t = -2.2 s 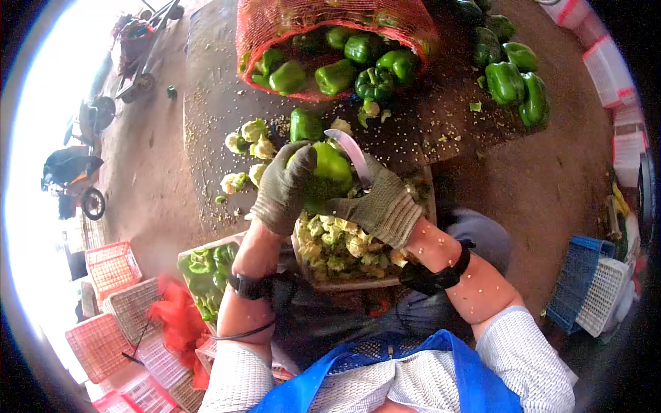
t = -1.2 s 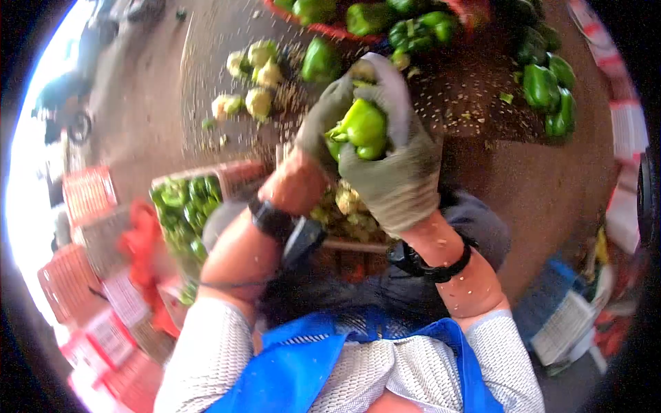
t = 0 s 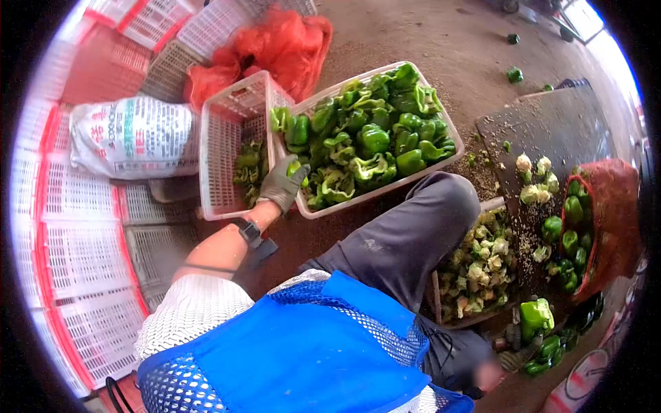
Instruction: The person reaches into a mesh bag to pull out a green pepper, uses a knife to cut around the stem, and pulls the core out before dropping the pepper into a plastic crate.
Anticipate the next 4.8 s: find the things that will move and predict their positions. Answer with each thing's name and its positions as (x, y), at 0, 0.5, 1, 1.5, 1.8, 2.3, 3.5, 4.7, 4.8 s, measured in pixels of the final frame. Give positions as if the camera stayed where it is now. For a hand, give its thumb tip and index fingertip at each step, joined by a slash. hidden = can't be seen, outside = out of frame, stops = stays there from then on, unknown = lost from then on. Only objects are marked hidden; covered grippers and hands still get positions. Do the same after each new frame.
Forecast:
curved knife: hidden hidden hidden hidden (560, 339) (544, 316) (550, 296) (544, 303) (550, 299)
green bell pepper: (535, 318) (547, 296) (544, 237) (539, 296) (524, 317) (520, 301) (520, 295) (499, 293) (439, 206)
left hand: (308, 167)/(295, 156) (312, 137)/(294, 113) (312, 128)/(307, 114) (306, 123)/(309, 113) (323, 101)/(331, 91) (524, 316)/(533, 299) (522, 312)/(526, 309) (481, 316)/(506, 295) (433, 246)/(437, 203)
right hand: (546, 307)/(551, 288) (550, 291)/(557, 273) (534, 238)/(542, 229) (538, 314)/(548, 289) (539, 341)/(555, 310) (521, 314)/(549, 296) (532, 298)/(548, 273) (544, 318)/(524, 285) (551, 308)/(529, 267)

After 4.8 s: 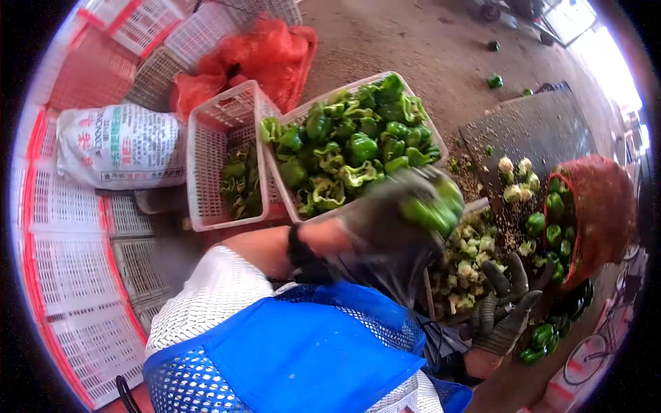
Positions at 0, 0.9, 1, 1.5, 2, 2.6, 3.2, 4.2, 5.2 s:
curved knife: (541, 281) (533, 244) (529, 244) (541, 259) (546, 301) (549, 310) (547, 295) (551, 289) (532, 299)
green bell pepper: (434, 206) (294, 119) (300, 120) stops
green bell pepper: (555, 206) (555, 206) (555, 206) (555, 206) (555, 206) (547, 209) (557, 276) (554, 255) (524, 275)
left hand: (434, 242)/(436, 203) (302, 112)/(291, 93) (288, 109)/(276, 101) (296, 151)/(292, 151) (393, 105)/(394, 104) (547, 216)/(552, 219) (547, 297)/(566, 253) (565, 244)/(556, 249) (522, 275)/(522, 278)
right hand: (543, 288)/(518, 256) (516, 243)/(505, 231) (518, 243)/(507, 231) (515, 265)/(506, 252) (538, 293)/(535, 282) (547, 305)/(552, 297) (540, 293)/(553, 283) (541, 273)/(555, 270) (505, 291)/(522, 277)

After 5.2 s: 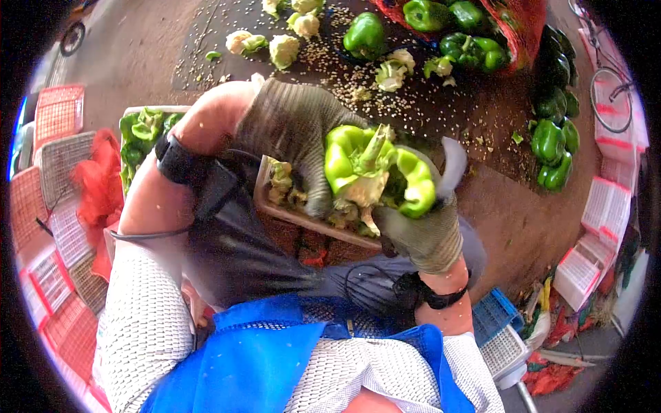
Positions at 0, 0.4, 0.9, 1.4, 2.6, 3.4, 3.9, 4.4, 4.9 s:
curved knife: (451, 170) (469, 133) (220, 191) (98, 247) (431, 131) (451, 136) (469, 132) (464, 138) (477, 140)
green bell pepper: (370, 167) (335, 146) (220, 346) (166, 350) (382, 153) (420, 151) (414, 142) (431, 136) (413, 179)
left hand: (326, 207)/(374, 172) (271, 211)/(336, 182) (226, 387)/(242, 305) (192, 380)/(158, 329) (372, 196)/(400, 142) (400, 181)/(415, 135) (417, 178)/(390, 123) (449, 166)/(432, 122) (420, 218)/(418, 183)
right hand: (373, 207)/(390, 152) (387, 201)/(382, 137) (208, 251)/(220, 189) (110, 280)/(112, 234) (365, 179)/(398, 90) (393, 178)/(423, 108) (442, 179)/(434, 84) (403, 176)/(447, 96) (372, 198)/(415, 133)

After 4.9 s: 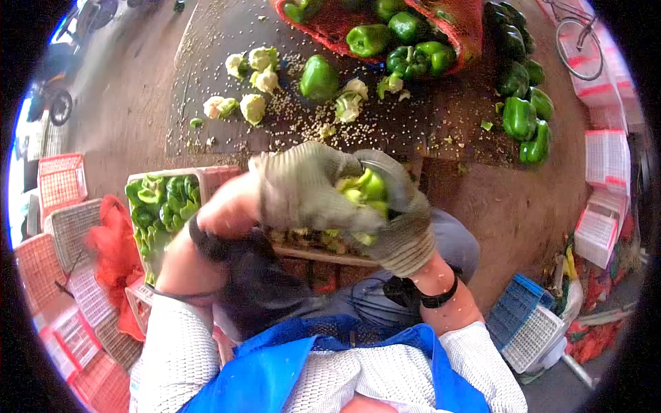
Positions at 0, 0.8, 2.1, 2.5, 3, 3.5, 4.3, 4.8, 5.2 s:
curved knife: (415, 147) (435, 144) (310, 323) (408, 246) (507, 150) (500, 117) (460, 102) (438, 122) (372, 160)
green bell pepper: (365, 196) (390, 178) hidden hidden hidden hidden hidden hidden hidden
large green bell pepper: hidden hidden hidden hidden hidden hidden hidden (337, 54) (347, 145)
left hand: (374, 226)/(374, 198) (381, 229)/(392, 130) (150, 294)/(148, 287) (287, 289)/(311, 259) (376, 13)/(376, 8) outside outside (325, 23)/(339, 31) (369, 198)/(343, 94)
right hand: (339, 219)/(357, 158) (401, 187)/(388, 157) (266, 345)/(263, 309) (316, 302)/(311, 250) (480, 141)/(476, 123) (477, 125)/(493, 88) (439, 109)/(451, 74) (400, 143)/(390, 124) (341, 189)/(348, 143)

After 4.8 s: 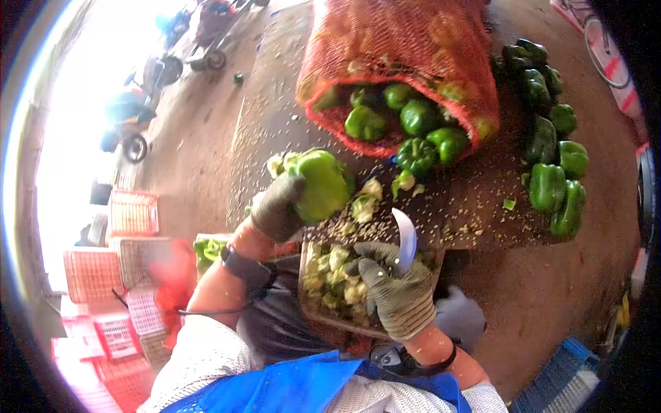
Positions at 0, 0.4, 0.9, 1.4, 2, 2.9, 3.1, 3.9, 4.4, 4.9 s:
curved knife: (406, 240) (352, 269) (353, 258) (355, 249) (336, 260) (367, 230) (360, 234) (349, 251) (343, 261) (345, 256)
large green bell pepper: (321, 186) (323, 262) (313, 242) (295, 232) (328, 265) (341, 250) (341, 244) (361, 263) (328, 233) (283, 200)
left hand: (301, 168)/(329, 156) (344, 298)/(316, 227) (331, 283)/(305, 205) (312, 257)/(302, 212) (343, 276)/(341, 255) (344, 269)/(332, 208) (360, 272)/(334, 208) (372, 294)/(359, 226) (342, 247)/(307, 191) (258, 185)/(288, 180)
right hand: (361, 264)/(360, 244) (327, 289)/(335, 255) (330, 266)/(326, 260) (341, 260)/(341, 255) (361, 265)/(366, 255) (351, 244)/(345, 223) (348, 247)/(349, 231) (361, 268)/(367, 236) (334, 271)/(330, 265) (330, 274)/(339, 242)

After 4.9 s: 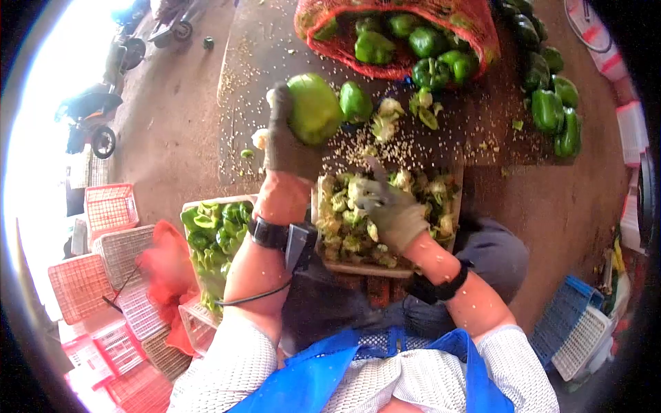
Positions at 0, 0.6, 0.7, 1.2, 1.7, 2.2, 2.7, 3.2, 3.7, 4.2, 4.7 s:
curved knife: (379, 176) (439, 171) (439, 176) (451, 165) (410, 152) (472, 150) hidden hidden hidden (381, 206) (413, 177)
large green bell pepper: (311, 108) (412, 178) (412, 184) (412, 183) (383, 157) (428, 169) (416, 187) (384, 220) (328, 247) (349, 226) (399, 182)
left hand: (282, 90)/(314, 87) (418, 210)/(406, 163) (416, 216)/(410, 167) (401, 187)/(407, 172) (365, 138)/(368, 129) (367, 147)/(390, 142) (186, 307)/(192, 298) (246, 318)/(224, 321) (239, 308)/(226, 303) (247, 294)/(233, 279) (393, 221)/(384, 207)
right hand: (365, 199)/(370, 161) (396, 212)/(420, 147) (399, 217)/(420, 151) (408, 203)/(426, 148) (378, 183)/(401, 139) (438, 185)/(429, 177) (427, 198)/(428, 205) (391, 238)/(389, 226) (347, 279)/(349, 268) (357, 231)/(354, 228) (384, 196)/(396, 176)

